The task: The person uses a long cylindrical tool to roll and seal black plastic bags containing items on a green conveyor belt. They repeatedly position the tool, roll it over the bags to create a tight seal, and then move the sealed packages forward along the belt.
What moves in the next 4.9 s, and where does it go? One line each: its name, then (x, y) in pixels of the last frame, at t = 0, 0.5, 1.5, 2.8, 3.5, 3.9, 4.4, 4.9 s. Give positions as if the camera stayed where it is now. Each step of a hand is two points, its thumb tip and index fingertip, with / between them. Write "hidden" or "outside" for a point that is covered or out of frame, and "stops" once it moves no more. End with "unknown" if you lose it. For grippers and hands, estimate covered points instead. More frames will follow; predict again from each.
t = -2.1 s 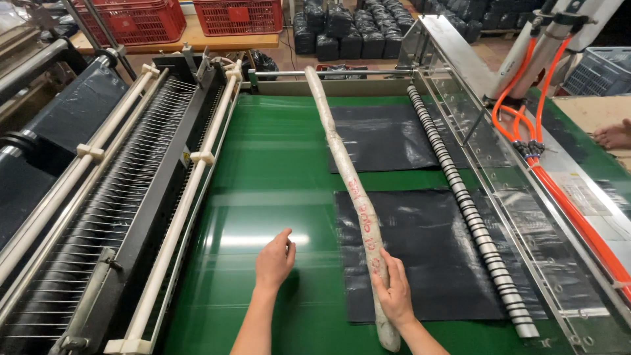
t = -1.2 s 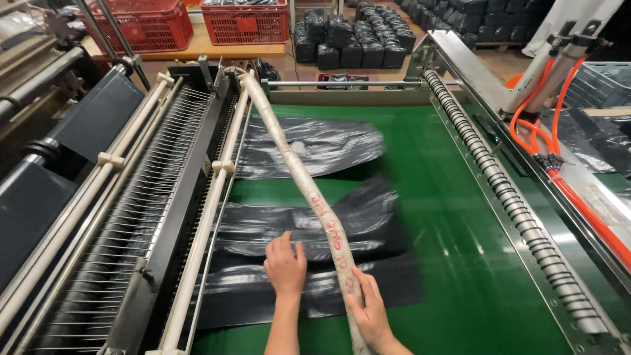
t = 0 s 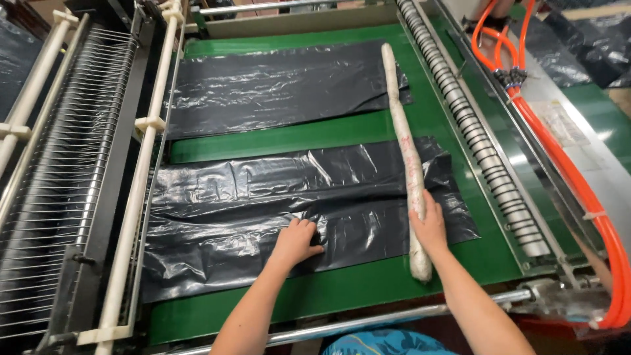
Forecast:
long white wrapped stick with red writing: (408, 150) (302, 138) (393, 155) (317, 156) (353, 146) (197, 179) (342, 155) (404, 160)
left hand: (321, 250)/(311, 235) (269, 208)/(257, 196) (291, 241)/(277, 216) (258, 218)/(239, 201) (269, 214)/(256, 197) (232, 208)/(222, 200) (275, 224)/(262, 204) (299, 243)/(286, 218)
right hand: (411, 212)/(424, 190) (326, 240)/(333, 208) (400, 220)/(408, 197) (349, 231)/(350, 208) (364, 229)/(370, 203) (280, 277)/(274, 246) (363, 231)/(366, 206) (405, 225)/(412, 201)

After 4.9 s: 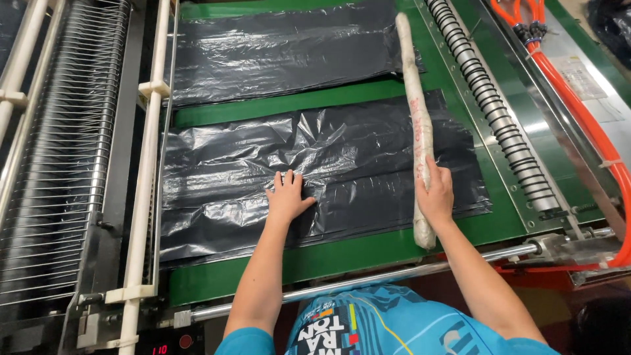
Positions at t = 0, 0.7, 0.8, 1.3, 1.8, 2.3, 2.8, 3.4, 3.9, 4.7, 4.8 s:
long white wrapped stick with red writing: (419, 116) (223, 135) (235, 130) (407, 135) (404, 127) (275, 117) (379, 109) (410, 112) (223, 137) (422, 115) (416, 117)
left hand: (313, 201)/(300, 178) (241, 167)/(225, 153) (245, 168)/(229, 153) (301, 196)/(288, 172) (302, 196)/(291, 177) (243, 162)/(227, 149) (299, 193)/(284, 168) (301, 204)/(293, 183) (249, 166)/(232, 154) (306, 197)/(292, 175) (305, 197)/(292, 174)
right hand: (418, 181)/(426, 158) (299, 224)/(292, 197) (305, 219)/(298, 193) (409, 182)/(415, 159) (405, 185)/(415, 161) (330, 214)/(327, 188) (392, 181)/(398, 158) (406, 178)/(416, 154) (318, 227)/(309, 205) (418, 175)/(426, 153) (414, 176)/(422, 155)

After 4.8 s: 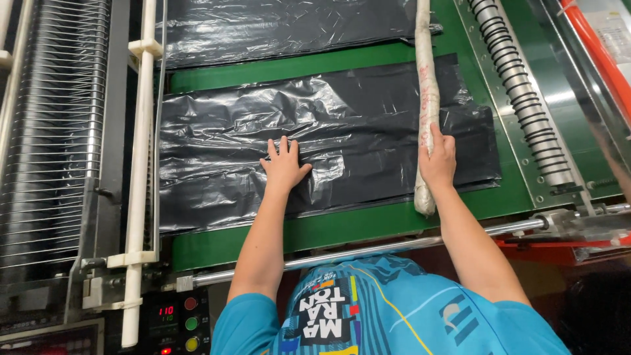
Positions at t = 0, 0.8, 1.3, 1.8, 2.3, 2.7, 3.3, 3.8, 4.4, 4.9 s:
long white wrapped stick with red writing: (429, 83) (233, 100) (412, 77) (414, 74) (239, 92) (356, 85) (426, 83) (232, 101) (344, 89) (400, 91)
left hand: (309, 168)/(295, 144) (254, 134)/(237, 115) (313, 172)/(298, 143) (313, 164)/(301, 141) (260, 130)/(241, 116) (289, 151)/(273, 129) (320, 166)/(304, 144) (258, 133)/(233, 120) (354, 138)/(335, 113) (401, 145)/(387, 119)
right hand: (423, 147)/(432, 124) (315, 195)/(307, 169) (420, 159)/(427, 135) (409, 157)/(419, 131) (318, 195)/(311, 168) (378, 159)/(381, 137) (419, 143)/(427, 120) (411, 134)/(424, 125) (475, 145)/(487, 144) (503, 157)/(508, 156)

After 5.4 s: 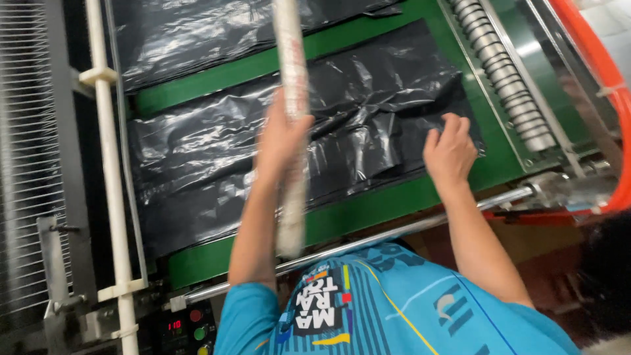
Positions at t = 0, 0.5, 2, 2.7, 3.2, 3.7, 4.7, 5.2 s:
long white wrapped stick with red writing: (294, 71) (141, 120) (278, 85) (225, 106) (363, 70) (359, 72) (198, 109) (370, 57)
left hand: (312, 117)/(284, 87) (184, 152)/(134, 134) (241, 159)/(232, 150) (213, 155)/(194, 145) (297, 188)/(288, 164) (313, 197)/(308, 176) (189, 147)/(176, 136) (262, 167)/(245, 146)
right hand: (437, 132)/(446, 118) (363, 170)/(365, 167) (324, 177)/(326, 133) (288, 173)/(285, 146) (375, 133)/(386, 108) (371, 133)/(383, 111) (277, 196)/(269, 158) (379, 128)/(388, 98)

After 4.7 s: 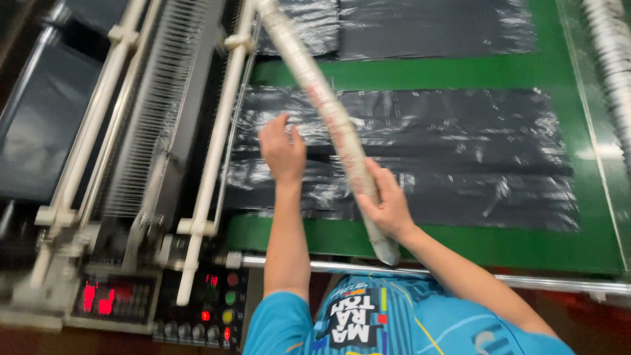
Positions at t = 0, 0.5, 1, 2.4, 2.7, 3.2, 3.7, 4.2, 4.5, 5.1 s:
long white wrapped stick with red writing: (320, 97) (483, 96) (481, 86) (492, 94) (377, 80) (287, 96) (481, 94) (407, 86) (291, 99) (435, 93)
left hand: (293, 127)/(288, 114) (340, 166)/(330, 141) (336, 153)/(325, 130) (333, 169)/(323, 146) (312, 134)/(305, 117) (285, 130)/(276, 114) (323, 161)/(313, 140) (310, 136)/(299, 117) (282, 128)/(261, 113) (315, 150)/(300, 128)
right hand: (359, 197)/(366, 159) (468, 165)/(487, 140) (461, 165)/(481, 136) (469, 165)/(491, 138) (388, 182)/(400, 148) (346, 201)/(347, 167) (464, 166)/(483, 140) (402, 182)/(417, 148) (345, 207)/(347, 173) (431, 168)/(446, 138)

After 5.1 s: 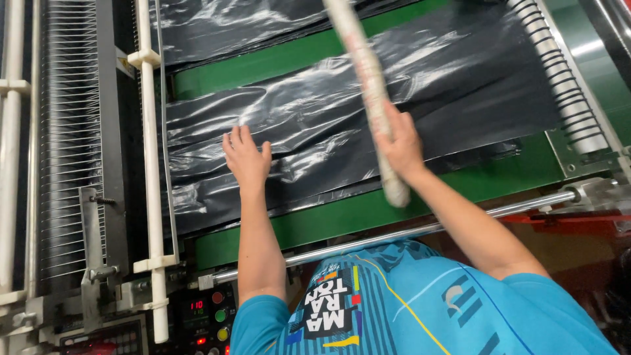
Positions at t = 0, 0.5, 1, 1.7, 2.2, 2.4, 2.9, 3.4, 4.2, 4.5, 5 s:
long white wrapped stick with red writing: (362, 59) (402, 42) (182, 127) (367, 56) (394, 49) (320, 64) (197, 126) (414, 52) (216, 110) (203, 119) (414, 70)
left hand: (266, 146)/(244, 128) (281, 151)/(262, 133) (217, 142)/(196, 133) (270, 153)/(251, 135) (280, 155)/(261, 135) (254, 142)/(236, 122) (233, 155)/(206, 139) (282, 160)/(267, 138) (225, 138)/(212, 125) (222, 139)/(207, 127) (311, 164)/(298, 138)
right hand: (379, 134)/(384, 102) (403, 125)/(414, 93) (302, 207)/(287, 175) (389, 130)/(393, 100) (399, 127)/(406, 96) (355, 156)/(355, 124) (308, 203)/(293, 176) (415, 128)/(426, 99) (309, 197)/(298, 164) (300, 196)/(288, 166) (423, 139)/(432, 109)

